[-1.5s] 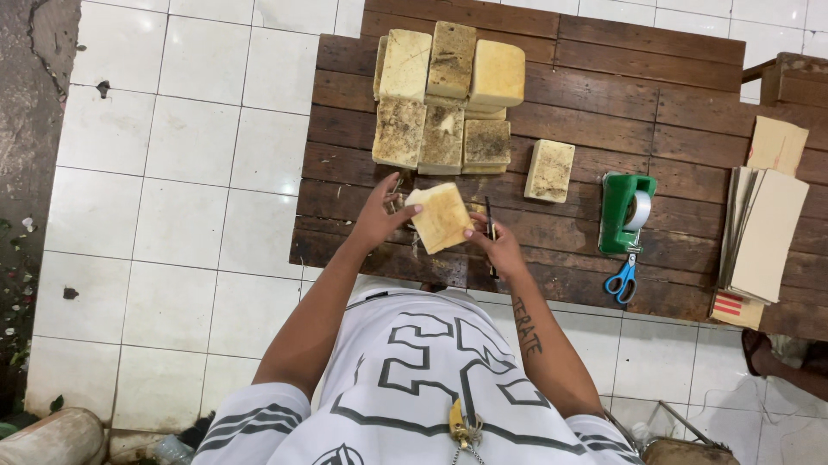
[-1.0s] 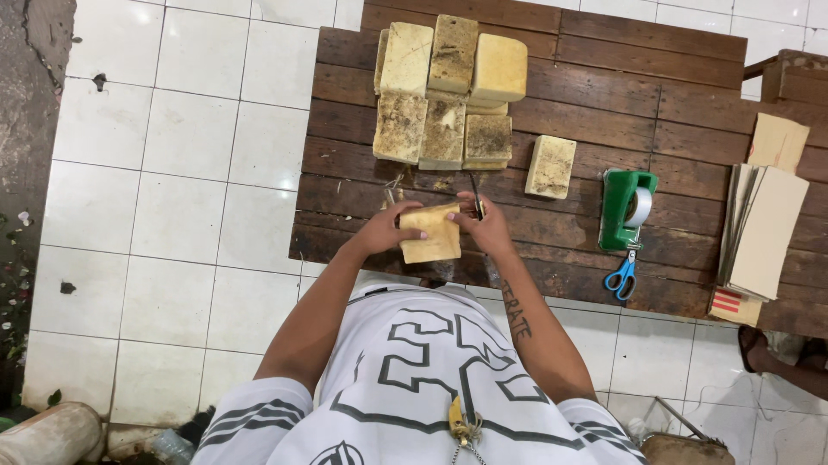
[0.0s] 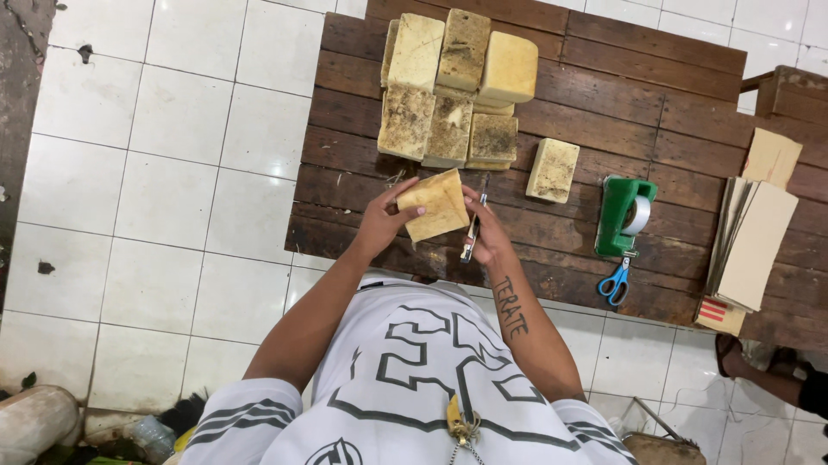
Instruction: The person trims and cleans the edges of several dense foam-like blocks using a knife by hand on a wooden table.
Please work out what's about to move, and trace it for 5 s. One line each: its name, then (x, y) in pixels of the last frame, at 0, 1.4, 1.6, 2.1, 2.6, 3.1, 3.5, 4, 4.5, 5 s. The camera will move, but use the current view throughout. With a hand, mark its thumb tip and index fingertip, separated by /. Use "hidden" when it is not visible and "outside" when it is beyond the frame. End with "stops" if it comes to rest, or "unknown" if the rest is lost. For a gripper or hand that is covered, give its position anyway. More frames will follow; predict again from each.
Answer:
pale yellow foam block: (435, 205) (424, 223) (430, 226) (426, 233) (419, 210) (413, 218) stops
utility knife: (475, 223) (452, 228) (452, 223) (453, 223) (469, 213) (447, 221) (436, 225) stops
left hand: (427, 209)/(416, 178) (440, 216)/(419, 183) (428, 207)/(420, 190) (433, 215)/(419, 199) (424, 218)/(404, 205) (423, 219)/(398, 203) (421, 218)/(400, 203) (428, 225)/(402, 203) (424, 230)/(402, 209) (425, 232)/(403, 212)
right hand: (462, 198)/(457, 186) (445, 226)/(441, 216) (451, 220)/(442, 211) (450, 222)/(444, 209) (468, 222)/(467, 208) (444, 229)/(445, 230) (436, 231)/(438, 231) (436, 235)/(437, 226) (435, 245)/(439, 234) (436, 238)/(440, 231)

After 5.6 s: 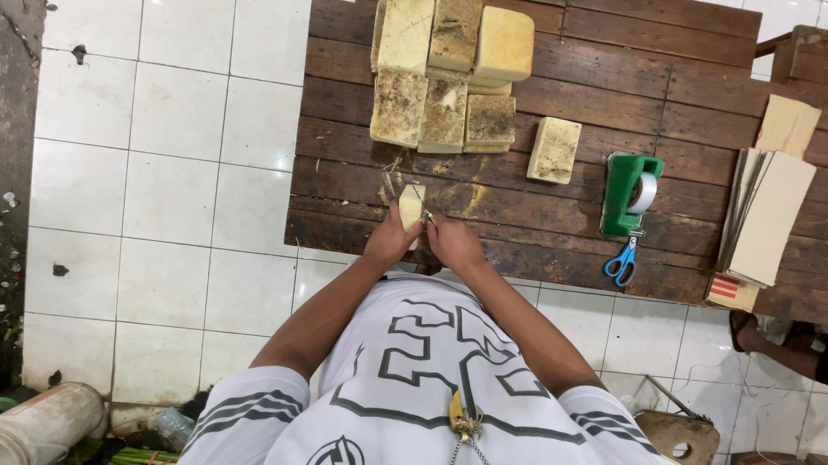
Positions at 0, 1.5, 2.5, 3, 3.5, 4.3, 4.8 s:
utility knife: (428, 216) (428, 205) (435, 217) (432, 209) (455, 212) (450, 226) (450, 227)
left hand: (421, 220)/(396, 202) (420, 222)/(398, 203) (418, 224)/(398, 206) (420, 228)/(398, 207) (424, 224)/(408, 206) stops
right hand: (424, 225)/(434, 231) (429, 212)/(438, 217) (439, 224)/(444, 223) (432, 212)/(438, 211) (452, 214)/(451, 214) (448, 233)/(448, 227) (450, 234)/(449, 228)

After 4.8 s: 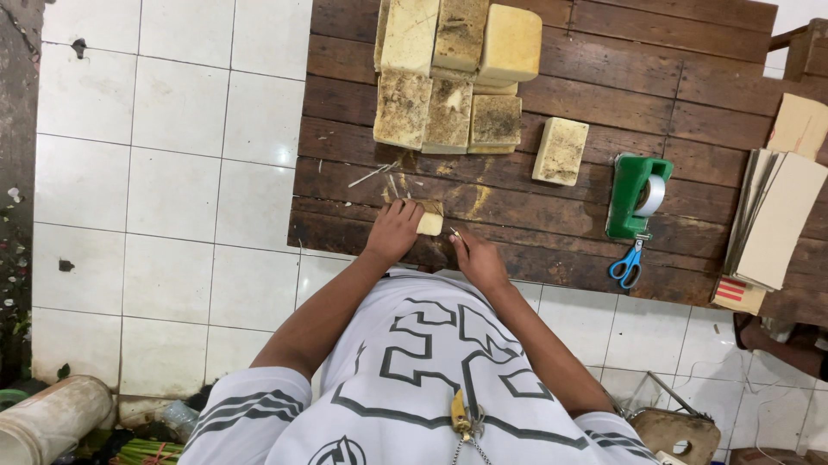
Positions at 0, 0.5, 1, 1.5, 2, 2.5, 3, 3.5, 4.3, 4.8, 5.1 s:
right hand: (453, 240)/(452, 233) (453, 242)/(453, 233) (454, 243)/(455, 234) (452, 242)/(453, 239) (452, 235)/(452, 236) (456, 243)/(455, 242) (452, 237)/(452, 239) (449, 221)/(450, 227) (452, 234)/(455, 240) (452, 237)/(456, 245) (452, 226)/(453, 232)

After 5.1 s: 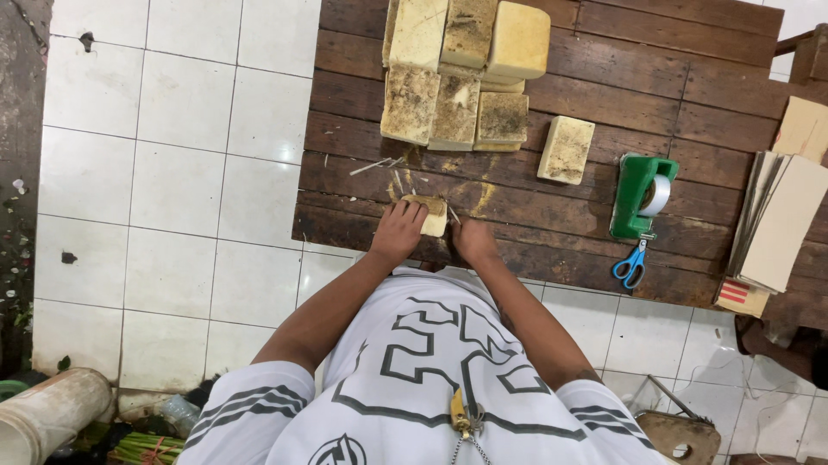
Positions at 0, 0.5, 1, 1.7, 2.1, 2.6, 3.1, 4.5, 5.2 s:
pale yellow foam block: (431, 217) (431, 216) (432, 217) (430, 217) (436, 214) (433, 211) (414, 205) stops
utility knife: (454, 216) (457, 226) (456, 224) (455, 210) (468, 224) (469, 235) (461, 214) (429, 224) (427, 216)
left hand: (419, 224)/(422, 209) (418, 224)/(421, 209) (416, 225)/(422, 209) (416, 228)/(422, 210) (418, 232)/(434, 208) (430, 208)/(396, 187) (418, 219)/(403, 192) (419, 229)/(395, 201) (418, 229)/(396, 203)
right hand: (455, 221)/(456, 228) (455, 234)/(457, 239) (453, 229)/(455, 235) (453, 210)/(456, 223) (452, 205)/(456, 211) (458, 218)/(461, 220) (463, 211)/(454, 219) (433, 222)/(428, 224) (431, 215)/(425, 217)

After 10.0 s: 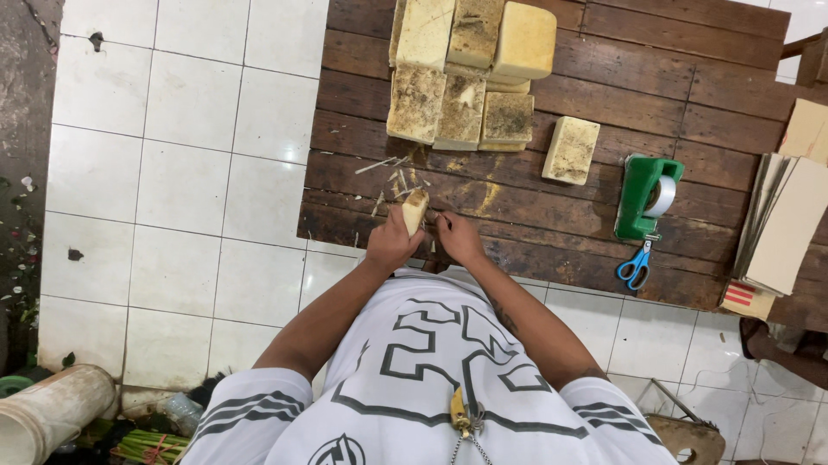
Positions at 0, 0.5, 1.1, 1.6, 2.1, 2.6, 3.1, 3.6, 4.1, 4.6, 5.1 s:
pale yellow foam block: (414, 212) (414, 211) (426, 212) (432, 213) (430, 217) (428, 217) (429, 220) (424, 216) stops
utility knife: (436, 216) (436, 206) (454, 206) (462, 221) (462, 229) (458, 231) (453, 228) (454, 228) (449, 222) stops
left hand: (419, 228)/(397, 205) (421, 229)/(398, 206) (424, 229)/(420, 191) (425, 231)/(432, 204) (425, 234)/(428, 208) (423, 235)/(425, 207) (423, 236)/(428, 213) (418, 232)/(420, 208) stops
right hand: (441, 214)/(437, 215) (438, 206)/(436, 211) (460, 205)/(453, 215) (466, 219)/(457, 221) (465, 229)/(462, 232) (461, 233)/(460, 235) (457, 229)/(456, 232) (459, 227)/(456, 232) (456, 222)/(453, 225) (458, 221)/(452, 225) (453, 215)/(448, 219)

